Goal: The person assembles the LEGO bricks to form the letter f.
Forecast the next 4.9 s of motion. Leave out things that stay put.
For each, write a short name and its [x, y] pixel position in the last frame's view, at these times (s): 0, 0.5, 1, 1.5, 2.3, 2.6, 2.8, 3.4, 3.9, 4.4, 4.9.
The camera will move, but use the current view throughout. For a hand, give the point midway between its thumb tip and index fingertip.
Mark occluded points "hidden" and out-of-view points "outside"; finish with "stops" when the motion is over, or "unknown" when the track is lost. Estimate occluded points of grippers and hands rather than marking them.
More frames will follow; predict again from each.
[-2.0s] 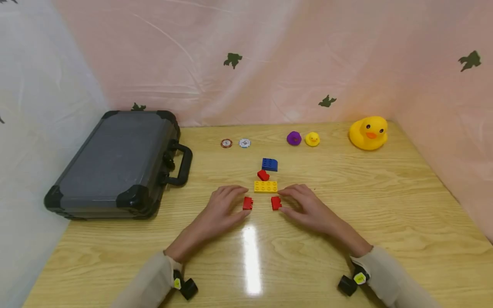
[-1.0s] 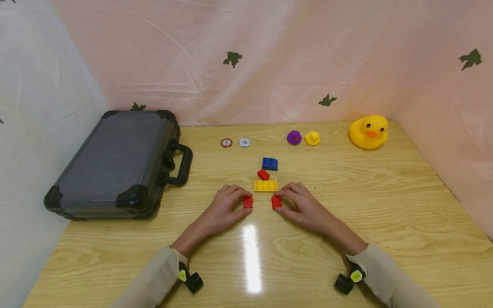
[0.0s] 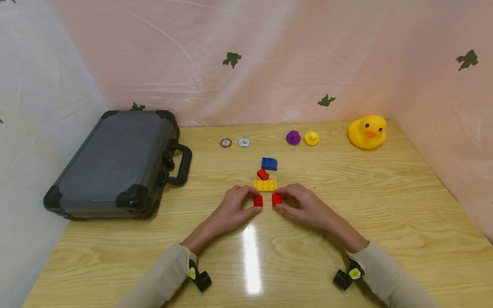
small red LEGO brick: [277, 199] [274, 199] [266, 199] [263, 198] stops
right hand: [277, 201] [274, 201] [266, 201] [263, 201] [258, 200] [258, 199] [258, 198] [257, 199] [258, 200] [258, 200] [261, 194]

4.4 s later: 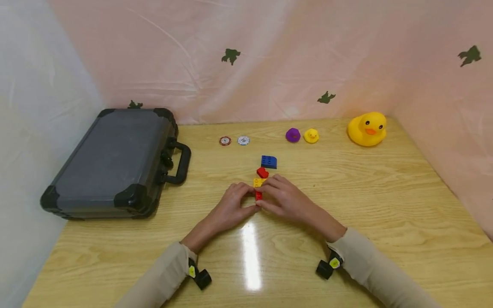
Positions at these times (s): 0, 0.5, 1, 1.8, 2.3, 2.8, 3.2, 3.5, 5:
flat yellow LEGO plate: [260, 182] [260, 182] [260, 182] [265, 184] [265, 182] [265, 180] [265, 185] [263, 188] [261, 195]
right hand: [257, 198] [261, 193] [271, 184] [271, 186] [272, 185] [272, 183] [272, 187] [271, 190] [268, 197]

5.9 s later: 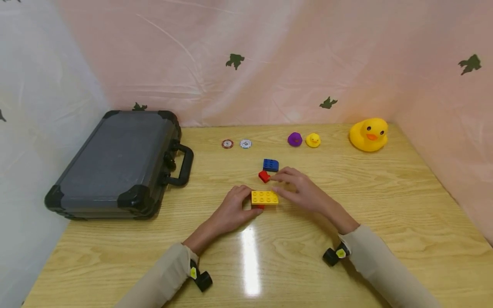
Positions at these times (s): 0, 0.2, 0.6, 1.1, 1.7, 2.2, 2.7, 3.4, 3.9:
small red LEGO brick: [264, 176] [264, 176] [264, 176] [264, 177] [263, 180] [266, 180] [269, 177] [270, 183] [266, 190]
right hand: [272, 185] [272, 181] [269, 178] [266, 177] [264, 180] [267, 181] [271, 179] [271, 186] [268, 192]

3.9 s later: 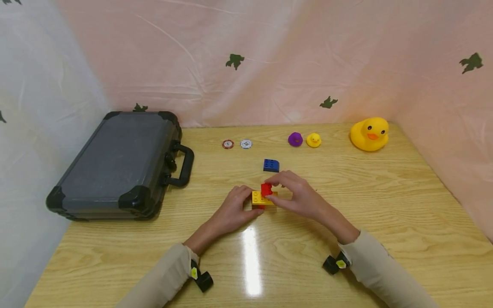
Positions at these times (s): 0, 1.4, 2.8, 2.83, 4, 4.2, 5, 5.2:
right hand: [268, 192] [264, 195] [261, 198] [261, 198] [273, 175] [276, 171] [273, 166] [273, 165]

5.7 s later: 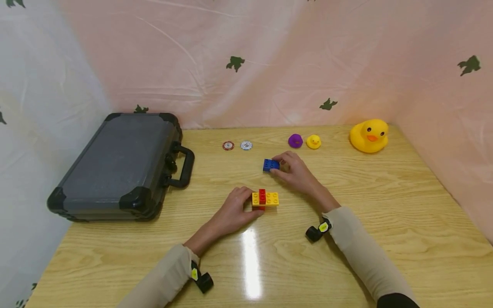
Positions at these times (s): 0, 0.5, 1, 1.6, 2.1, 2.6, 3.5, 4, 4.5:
flat yellow LEGO plate: [268, 199] [268, 199] [268, 199] [269, 200] [257, 200] stops
curved blue LEGO brick: [271, 165] [270, 166] [271, 176] [269, 184] [269, 190] stops
right hand: [273, 166] [272, 167] [274, 177] [273, 186] [273, 192] [272, 193] [271, 195] [271, 194] [277, 195]

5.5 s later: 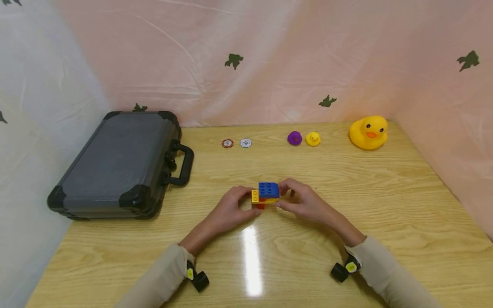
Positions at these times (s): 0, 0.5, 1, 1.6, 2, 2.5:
small red LEGO brick: [261, 207] [261, 207] [261, 207] [259, 201] [260, 198] [261, 194]
flat yellow LEGO plate: [257, 198] [257, 198] [258, 198] [264, 187] [263, 183] [263, 180]
small red LEGO brick: [262, 200] [262, 199] [262, 198] [261, 182] [260, 178] [260, 176]
curved blue LEGO brick: [269, 190] [269, 190] [268, 189] [266, 173] stops
left hand: [260, 202] [253, 198] [253, 197] [254, 185] [253, 182] [253, 181]

